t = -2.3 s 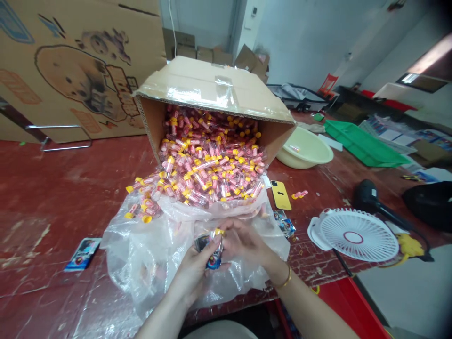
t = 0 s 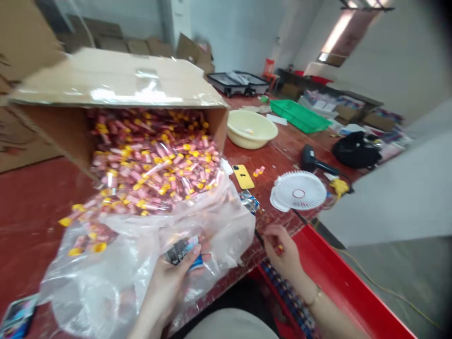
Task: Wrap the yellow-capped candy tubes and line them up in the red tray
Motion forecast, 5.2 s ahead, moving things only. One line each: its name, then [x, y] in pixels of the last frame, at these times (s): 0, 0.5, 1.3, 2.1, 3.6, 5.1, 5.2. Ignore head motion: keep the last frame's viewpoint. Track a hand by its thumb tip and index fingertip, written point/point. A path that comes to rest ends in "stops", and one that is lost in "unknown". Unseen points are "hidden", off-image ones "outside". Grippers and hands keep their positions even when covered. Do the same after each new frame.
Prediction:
stack of blue printed wrapper sleeves: [184, 252] [172, 253] [172, 254] [173, 253] [197, 254] [167, 253] [170, 250]
yellow-capped pink candy tube: hidden hidden [192, 216] [186, 239] [322, 324] hidden hidden
left hand: [201, 244]/[199, 238] [179, 242]/[184, 242] [193, 249]/[188, 250] [189, 238]/[194, 237] [215, 247]/[211, 233] [178, 242]/[181, 243] [180, 241]/[185, 243]
right hand: [266, 243]/[266, 235] [182, 191]/[177, 184] [196, 214]/[193, 208] [191, 235]/[192, 231] [325, 304]/[324, 311] [185, 208]/[189, 191] [188, 215]/[193, 197]

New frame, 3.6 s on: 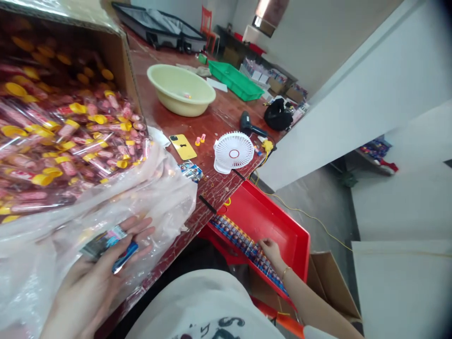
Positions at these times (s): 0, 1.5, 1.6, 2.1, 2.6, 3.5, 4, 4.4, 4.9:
stack of blue printed wrapper sleeves: [110, 248] [49, 265] [57, 260] [64, 264] [47, 267] [49, 254] [53, 260] [55, 262] [140, 245]
yellow-capped pink candy tube: hidden [68, 182] [66, 192] [44, 206] [37, 211] [79, 240] [98, 232] [88, 236] [263, 223]
left hand: [135, 231]/[133, 218] [65, 245]/[83, 243] [69, 242]/[90, 241] [79, 244]/[96, 234] [92, 248]/[79, 253] [67, 229]/[96, 222] [82, 236]/[97, 229] [88, 239]/[102, 232] [160, 233]/[160, 223]
right hand: [260, 237]/[260, 241] [68, 196]/[72, 171] [68, 205]/[76, 178] [59, 219]/[43, 204] [57, 227]/[30, 214] [76, 275]/[79, 227] [96, 266]/[94, 224] [85, 270]/[87, 228] [261, 215]/[265, 220]

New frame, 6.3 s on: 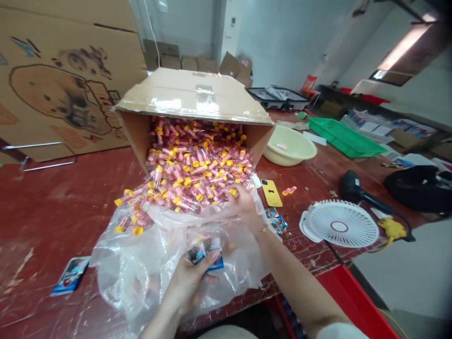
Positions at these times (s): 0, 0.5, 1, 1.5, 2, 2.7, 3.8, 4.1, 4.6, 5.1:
stack of blue printed wrapper sleeves: [206, 254] [206, 259] [210, 262] [207, 255] [211, 255] [232, 275] [228, 271] [201, 260] stops
yellow-capped pink candy tube: [234, 196] [230, 219] [224, 223] [219, 250] [230, 248] [319, 283] hidden hidden hidden hidden
left hand: [219, 249]/[217, 246] [227, 260]/[220, 261] [231, 268]/[225, 263] [222, 244]/[226, 244] [230, 252]/[231, 247] [251, 269]/[246, 256] [242, 266]/[236, 262] [216, 251]/[216, 256] [219, 250]/[219, 253] [225, 258]/[223, 256]
right hand: [228, 193]/[229, 189] [234, 224]/[235, 219] [226, 229]/[226, 228] [222, 269]/[222, 240] [221, 276]/[230, 239] [327, 282]/[327, 284] [326, 306]/[326, 293] [223, 201]/[220, 194] [241, 214]/[240, 215] [237, 233]/[244, 220]

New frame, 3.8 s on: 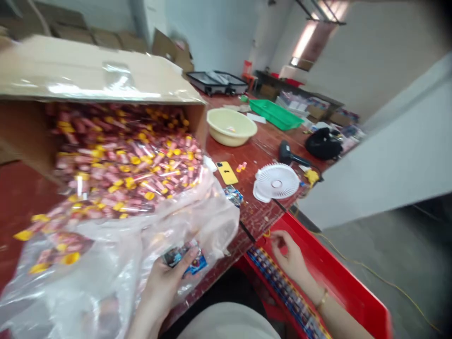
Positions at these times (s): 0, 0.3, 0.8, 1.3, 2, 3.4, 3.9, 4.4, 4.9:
stack of blue printed wrapper sleeves: [184, 258] [150, 260] [153, 260] [154, 259] [158, 257] [194, 254] [201, 259] [177, 256] [155, 258]
yellow-capped pink candy tube: hidden hidden [188, 209] [183, 209] [175, 228] [298, 254] [321, 328] hidden hidden
left hand: [196, 248]/[193, 246] [164, 244]/[169, 250] [169, 243]/[174, 246] [176, 247]/[177, 247] [175, 241]/[181, 240] [211, 247]/[210, 241] [216, 251]/[213, 241] [193, 248]/[192, 246] [168, 246]/[174, 248]
right hand: [274, 247]/[272, 238] [173, 194]/[168, 188] [189, 201]/[189, 202] [181, 219]/[188, 205] [177, 227]/[182, 219] [298, 248]/[302, 254] [320, 310]/[320, 311] [246, 221]/[242, 216] [179, 181]/[178, 170]

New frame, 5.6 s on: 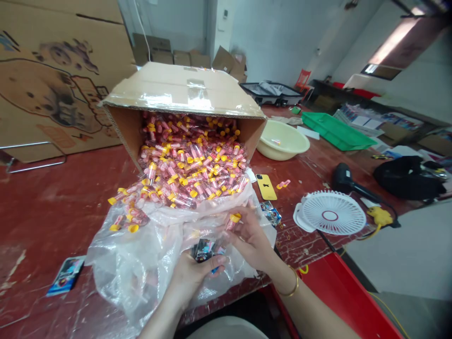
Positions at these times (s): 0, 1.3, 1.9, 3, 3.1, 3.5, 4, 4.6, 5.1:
stack of blue printed wrapper sleeves: [205, 252] [208, 248] [259, 290] [208, 254] [203, 250] [205, 249] [209, 251] [205, 250] [206, 250]
yellow-capped pink candy tube: [233, 221] [223, 245] outside hidden hidden hidden hidden hidden hidden
yellow-capped pink candy tube: hidden hidden hidden hidden hidden [246, 199] [234, 216] [226, 219] [225, 230]
left hand: [226, 255]/[221, 253] [226, 246]/[226, 244] [277, 287]/[273, 277] [223, 254]/[218, 250] [219, 251]/[215, 249] [217, 246]/[220, 248] [223, 248]/[224, 249] [225, 252]/[221, 252] [223, 245]/[224, 243]
right hand: [227, 235]/[230, 215] [219, 268]/[227, 238] outside [239, 183]/[241, 174] [238, 186]/[239, 177] [247, 194]/[245, 200] [233, 227]/[238, 213] [225, 228]/[226, 215] [227, 230]/[232, 223]

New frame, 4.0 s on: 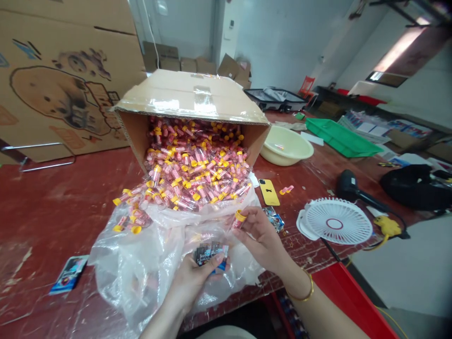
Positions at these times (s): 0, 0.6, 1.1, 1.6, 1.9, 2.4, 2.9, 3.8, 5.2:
stack of blue printed wrapper sleeves: [211, 256] [207, 255] [208, 254] [210, 245] [210, 249] [211, 249] [214, 251] [278, 308] [202, 250]
yellow-capped pink candy tube: [237, 221] [229, 224] [228, 235] [226, 250] [230, 251] [231, 253] [234, 253] outside hidden
left hand: [225, 253]/[226, 254] [227, 257]/[222, 257] [226, 250]/[226, 249] [225, 243]/[230, 243] [229, 251]/[230, 246] [230, 251]/[230, 248] [231, 251]/[231, 253] [299, 316]/[289, 298] [218, 249]/[215, 250]
right hand: [236, 232]/[241, 218] [228, 233]/[229, 219] [230, 235]/[235, 228] [216, 276]/[226, 240] [221, 277]/[231, 241] [225, 276]/[232, 243] [233, 263]/[238, 248] outside [232, 191]/[234, 197]

